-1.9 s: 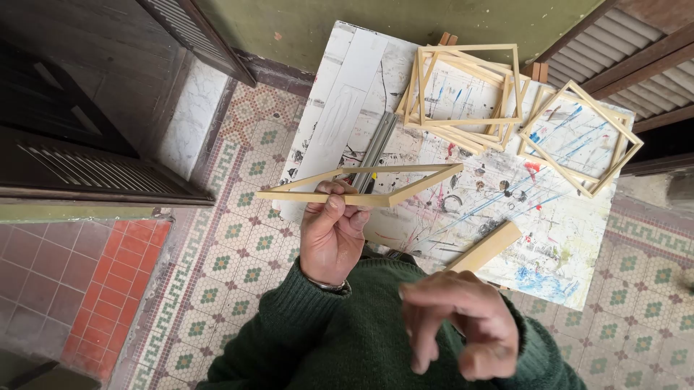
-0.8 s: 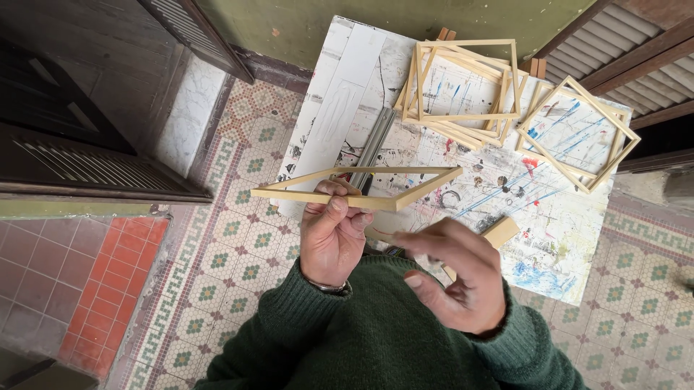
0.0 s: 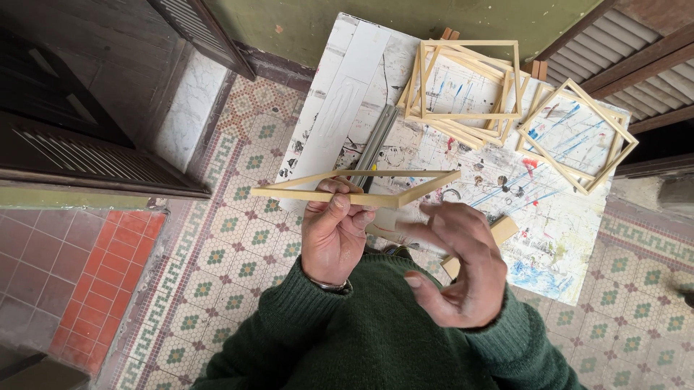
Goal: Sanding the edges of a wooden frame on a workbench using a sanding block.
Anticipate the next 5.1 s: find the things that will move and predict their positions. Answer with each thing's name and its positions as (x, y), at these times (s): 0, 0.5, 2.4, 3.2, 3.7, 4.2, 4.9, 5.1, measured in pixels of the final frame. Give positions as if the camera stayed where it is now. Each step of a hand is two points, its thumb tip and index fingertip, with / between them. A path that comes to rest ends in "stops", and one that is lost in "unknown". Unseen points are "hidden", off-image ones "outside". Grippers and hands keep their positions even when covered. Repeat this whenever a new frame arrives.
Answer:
thin rectangular wooden frame: (360, 187) (336, 173) (404, 240) (394, 169) (379, 175) (426, 194) (451, 183) (448, 189)
left hand: (339, 197)/(342, 189) (368, 219)/(363, 207) (439, 353)/(430, 348) (449, 250)/(438, 233) (351, 222)/(349, 208) (330, 195)/(365, 201) (416, 226)/(429, 196) (416, 225)/(423, 209)
right hand: (403, 265)/(436, 220) (420, 197)/(477, 159) (670, 228)/(680, 164) (548, 277)/(623, 191) (554, 197)/(645, 146) (508, 168)/(531, 123) (451, 182)/(465, 137) (450, 196)/(479, 143)

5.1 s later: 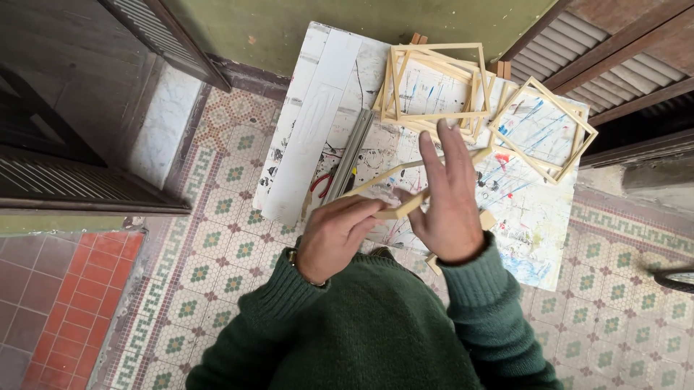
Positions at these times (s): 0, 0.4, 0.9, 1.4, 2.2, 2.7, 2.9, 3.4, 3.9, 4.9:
thin rectangular wooden frame: (403, 182) (278, 177) (254, 219) (247, 220) (251, 218) (266, 181) (326, 143) (367, 177) (370, 184) (368, 175)
left hand: (379, 220)/(384, 204) (358, 218)/(369, 198) (368, 215)/(371, 200) (368, 215)/(371, 196) (373, 217)/(379, 196) (386, 222)/(388, 184) (361, 215)/(365, 180) (375, 229)/(381, 190) (369, 228)/(375, 192) (384, 232)/(387, 209)
right hand: (407, 188)/(423, 136) (474, 228)/(434, 187) (390, 270)/(380, 215) (381, 254)/(370, 218) (387, 253)/(381, 223) (408, 244)/(447, 189) (425, 261)/(479, 195) (414, 288)/(465, 223) (420, 280)/(468, 238) (380, 228)/(443, 152)

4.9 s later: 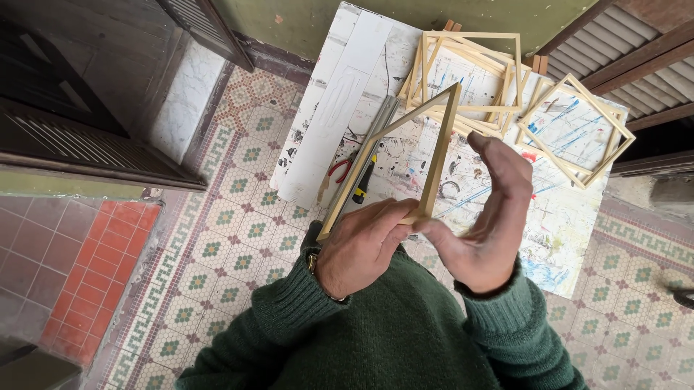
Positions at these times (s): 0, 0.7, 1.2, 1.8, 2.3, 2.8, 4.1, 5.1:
thin rectangular wooden frame: (398, 168) (344, 118) (349, 98) (427, 100) (235, 139) (146, 187) (315, 74) (325, 99)
left hand: (409, 228)/(415, 204) (394, 215)/(402, 198) (392, 218)/(398, 194) (371, 213)/(344, 191) (287, 195)/(278, 182) (230, 203)/(215, 188) (292, 154)/(299, 136) (295, 170)/(302, 151)
right hand: (409, 223)/(485, 149) (484, 201)/(511, 170) (460, 189)/(456, 158) (414, 165)/(413, 136) (342, 153)/(339, 149) (325, 137)/(318, 114) (403, 206)/(365, 193) (396, 240)/(394, 199)

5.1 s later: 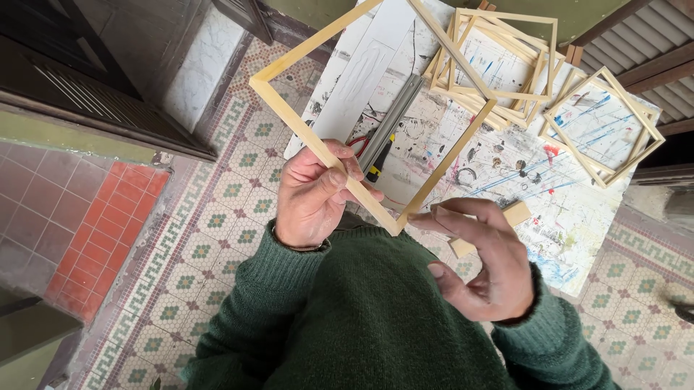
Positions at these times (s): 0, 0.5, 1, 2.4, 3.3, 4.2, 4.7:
thin rectangular wooden frame: (380, 103) (368, 105) (375, 98) (384, 103) (360, 93) (365, 94) (360, 97)
left hand: (340, 172)/(349, 153) (329, 175)/(338, 156) (321, 184)/(331, 163) (334, 177)/(342, 161) (321, 172)/(327, 154) stops
right hand: (435, 256)/(440, 216) (488, 327)/(463, 230) (469, 320)/(487, 216) (416, 315)/(461, 238) (575, 375)/(538, 364) (418, 348)/(394, 280) (434, 337)/(417, 275)

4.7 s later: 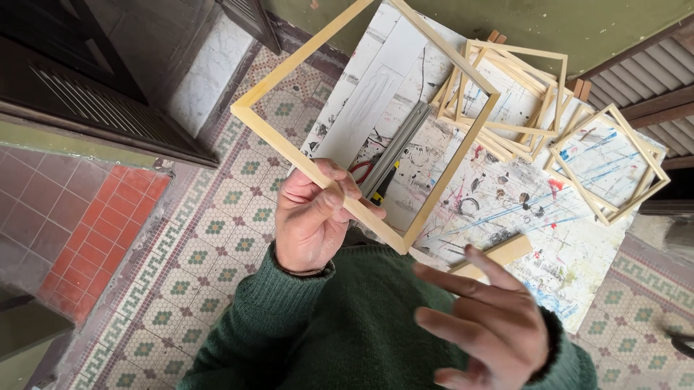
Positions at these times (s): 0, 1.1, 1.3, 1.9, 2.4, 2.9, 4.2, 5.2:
thin rectangular wooden frame: (375, 117) (377, 58) (378, 43) (371, 57) (438, 88) (490, 171) (333, 109) (245, 131)
right hand: (441, 369)/(425, 302) (530, 264)/(537, 240) (656, 206)/outside (421, 176)/(520, 106) (538, 206)/(540, 159) (490, 240)/(494, 216) (514, 218)/(469, 210) (346, 185)/(352, 151)

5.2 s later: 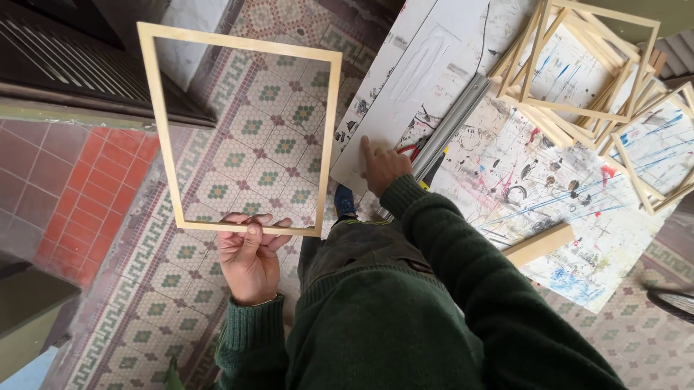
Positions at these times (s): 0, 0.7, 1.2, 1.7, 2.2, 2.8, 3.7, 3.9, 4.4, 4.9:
thin rectangular wooden frame: (245, 135) (304, 102) (461, 170) (575, 279) (565, 240) (577, 238) (573, 229) stops
left hand: (251, 227)/(244, 215) (290, 205)/(285, 190) (410, 246)/(411, 231) (557, 312)/(557, 299) (568, 248)/(564, 232) (552, 262)/(549, 245) (532, 316)/(525, 307) (509, 313)/(500, 303) (524, 266)/(524, 239) (586, 312)/(577, 314)
right hand: (361, 176)/(366, 135) (374, 202)/(376, 191) (464, 278)/(462, 290) (512, 359)/(505, 359) (561, 386)/(527, 377) (520, 337)/(510, 326) (606, 350)/(593, 359) (590, 356)/(576, 372) (607, 359)/(579, 360) outside

